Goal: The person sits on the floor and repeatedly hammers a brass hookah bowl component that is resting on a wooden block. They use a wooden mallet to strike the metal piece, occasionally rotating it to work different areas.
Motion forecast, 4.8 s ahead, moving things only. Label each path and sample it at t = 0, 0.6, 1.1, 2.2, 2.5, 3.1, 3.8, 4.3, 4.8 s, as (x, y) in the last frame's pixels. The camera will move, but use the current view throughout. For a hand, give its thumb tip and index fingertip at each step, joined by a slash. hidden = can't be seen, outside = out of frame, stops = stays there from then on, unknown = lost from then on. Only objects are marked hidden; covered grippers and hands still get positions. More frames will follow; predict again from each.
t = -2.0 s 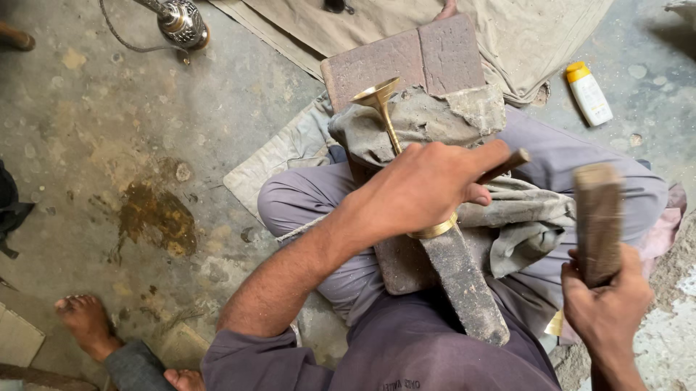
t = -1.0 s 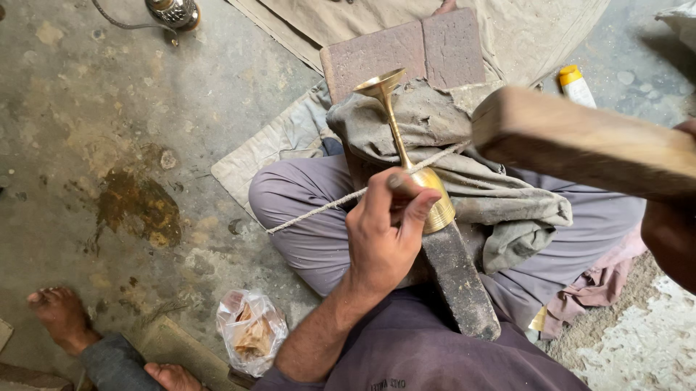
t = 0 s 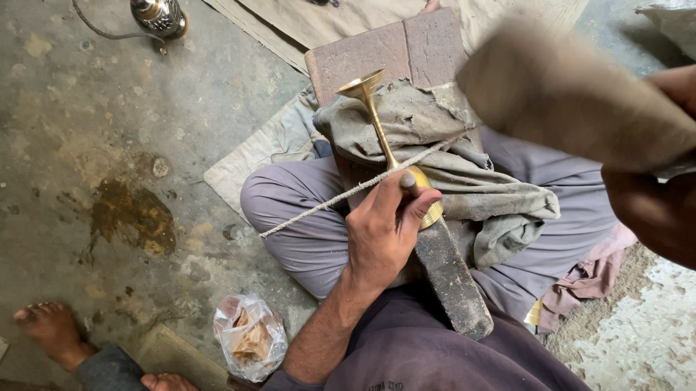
wooden mallet stick: (609, 117) (618, 122) (596, 132) (651, 146) (603, 119) (615, 109) (646, 125) (659, 136) (616, 143)
small metal chisel: (411, 189) (433, 176) (406, 192) (419, 182) (422, 190) (414, 191) (381, 170) (437, 180) (441, 175)
left hand: (438, 198)/(418, 181) (453, 190)/(433, 165) (431, 200)/(410, 178) (441, 201)/(421, 164) (438, 204)/(423, 166) (437, 203)/(414, 177) (402, 182)/(388, 169) (453, 205)/(439, 163) (457, 198)/(440, 160)
right hand: (658, 147)/(618, 102) (654, 158)/(633, 127) (638, 158)/(626, 129) (653, 216)/(639, 180) (647, 156)/(620, 119) (665, 137)/(656, 94) (640, 180)/(663, 155) (607, 220)/(636, 200) (624, 193)/(643, 158)

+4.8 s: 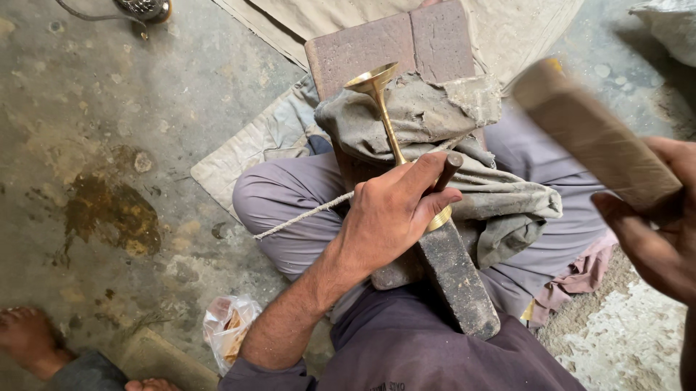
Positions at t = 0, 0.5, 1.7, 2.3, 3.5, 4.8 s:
wooden mallet stick: (609, 147) (659, 157) (616, 280) (668, 185) (634, 104) (686, 144)
small metal chisel: (446, 175) (476, 172) (509, 229) (476, 197) (414, 183) (457, 191)
left hand: (462, 199)/(445, 160) (476, 206)/(471, 167) (486, 230)/(533, 223) (460, 212)/(472, 193) (440, 202)/(420, 167) (455, 209)/(476, 179)
right hand: (616, 195)/(635, 162) (606, 218)/(607, 213) (566, 274)/(594, 269) (605, 220)/(632, 206) (639, 162)/(663, 138) (604, 186)/(629, 170)

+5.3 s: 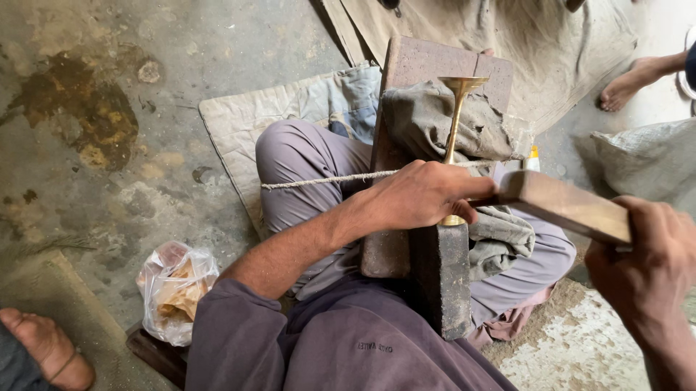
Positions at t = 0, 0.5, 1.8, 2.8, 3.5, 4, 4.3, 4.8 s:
wooden mallet stick: (587, 214) (500, 150) (588, 304) (588, 304) (588, 304) (442, 294) (501, 309) (598, 155)
small metal chisel: (484, 201) (427, 191) (415, 247) (421, 242) (421, 223) (461, 182) (510, 162) (524, 158)
left hand: (466, 203)/(492, 196) (442, 199)/(431, 194) (435, 250)/(425, 241) (440, 250)/(428, 240) (440, 227)/(428, 217) (480, 193)/(469, 168) (527, 180)/(516, 154) (540, 177)/(529, 159)
right hand: (617, 222)/(622, 205) (559, 155)/(558, 142) outside/(675, 287) (609, 195)/(588, 186) (695, 293)/(608, 282) (442, 292)/(467, 282) (517, 311)/(512, 298) (594, 210)/(622, 177)

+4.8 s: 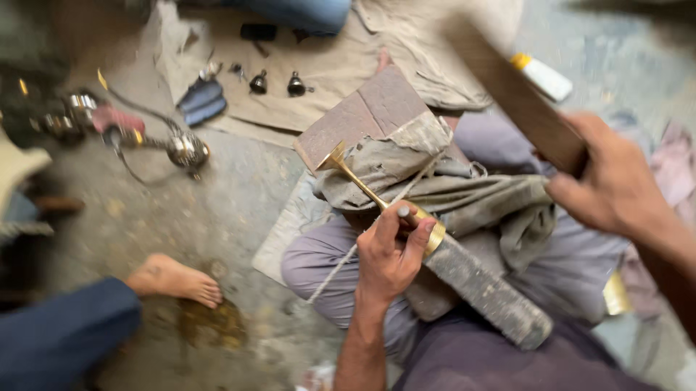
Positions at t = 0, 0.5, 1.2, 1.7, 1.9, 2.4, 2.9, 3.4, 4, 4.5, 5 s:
wooden mallet stick: (527, 103) (436, 164) (448, 150) (480, 183) (480, 185) (453, 173) (493, 171) (468, 159) (479, 167) (470, 181) (459, 200)
small metal chisel: (408, 217) (393, 223) (397, 226) (401, 233) (402, 234) (408, 228) (392, 219) (415, 224) (416, 218) (411, 220) (388, 226)
left hand: (433, 223)/(415, 212) (417, 230)/(403, 212) (421, 232)/(407, 221) (424, 234)/(411, 220) (426, 236)/(413, 221) (432, 238)/(421, 225) (414, 223)/(400, 211) (436, 235)/(422, 219) (434, 234)/(424, 213) (430, 233)/(422, 215) (403, 226)/(399, 214)
right hand: (552, 176)/(554, 124) (485, 179)/(472, 145) (503, 196)/(479, 151) (507, 194)/(478, 157) (508, 197)/(476, 152) (515, 203)/(491, 165) (513, 231)/(545, 190) (513, 186)/(504, 158) (526, 186)/(517, 157) (528, 183)/(516, 155) (498, 226)/(495, 192)

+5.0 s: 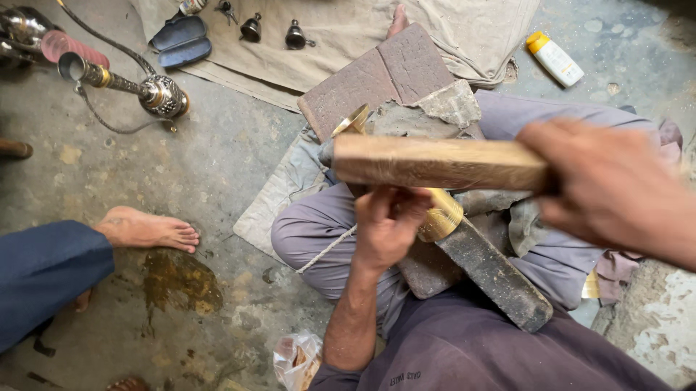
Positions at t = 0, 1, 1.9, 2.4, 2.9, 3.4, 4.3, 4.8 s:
wooden mallet stick: (478, 165) (531, 86) (493, 118) (545, 77) (555, 66) (486, 153) (425, 234) (435, 206)
small metal chisel: (408, 195) (434, 177) (430, 180) (430, 179) (430, 177) (388, 189) (354, 236) (303, 260)
left hand: (425, 196)/(420, 182) (456, 186)/(434, 165) (453, 186)/(436, 172) (452, 188)/(435, 168) (451, 188)/(437, 168) (404, 192)/(396, 180) (378, 226)/(341, 196) (317, 243)/(309, 241)
right hand: (525, 196)/(525, 159) (547, 157)/(561, 105) (559, 142)/(546, 104) (560, 142)/(543, 102) (571, 127)/(552, 82) (549, 168)/(549, 136) (448, 254)/(461, 214) (440, 241)/(472, 210)

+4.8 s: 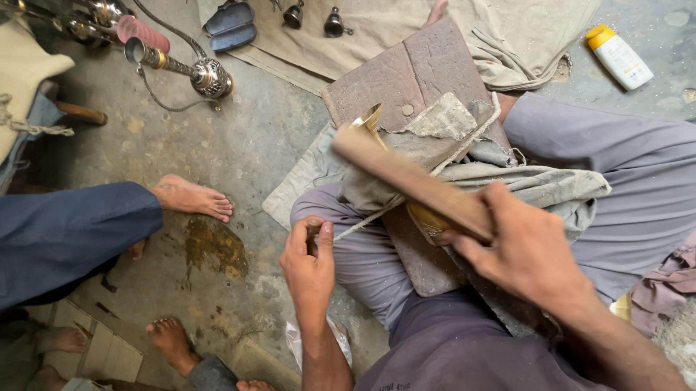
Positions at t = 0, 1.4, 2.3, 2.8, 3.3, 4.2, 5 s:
wooden mallet stick: (446, 201) (617, 156) (488, 84) (500, 149) (499, 125) (515, 149) (514, 160)
small metal chisel: (312, 238) (375, 217) (421, 196) (416, 204) (421, 193) (413, 209) (421, 211)
brass goblet-shaped hookah piece: (411, 195) (372, 187) stops
left hand: (327, 224)/(320, 221) (400, 225)/(378, 205) (441, 206)/(426, 178) (441, 208)/(428, 185) (442, 205)/(427, 181) (443, 212)/(437, 188) (450, 214)/(444, 196)
right hand: (447, 237)/(484, 209) (590, 240)/(620, 195) (529, 170)/(534, 110) (562, 151)/(530, 118) (574, 160)/(558, 123) (571, 142)/(555, 121) (565, 155)/(555, 133)

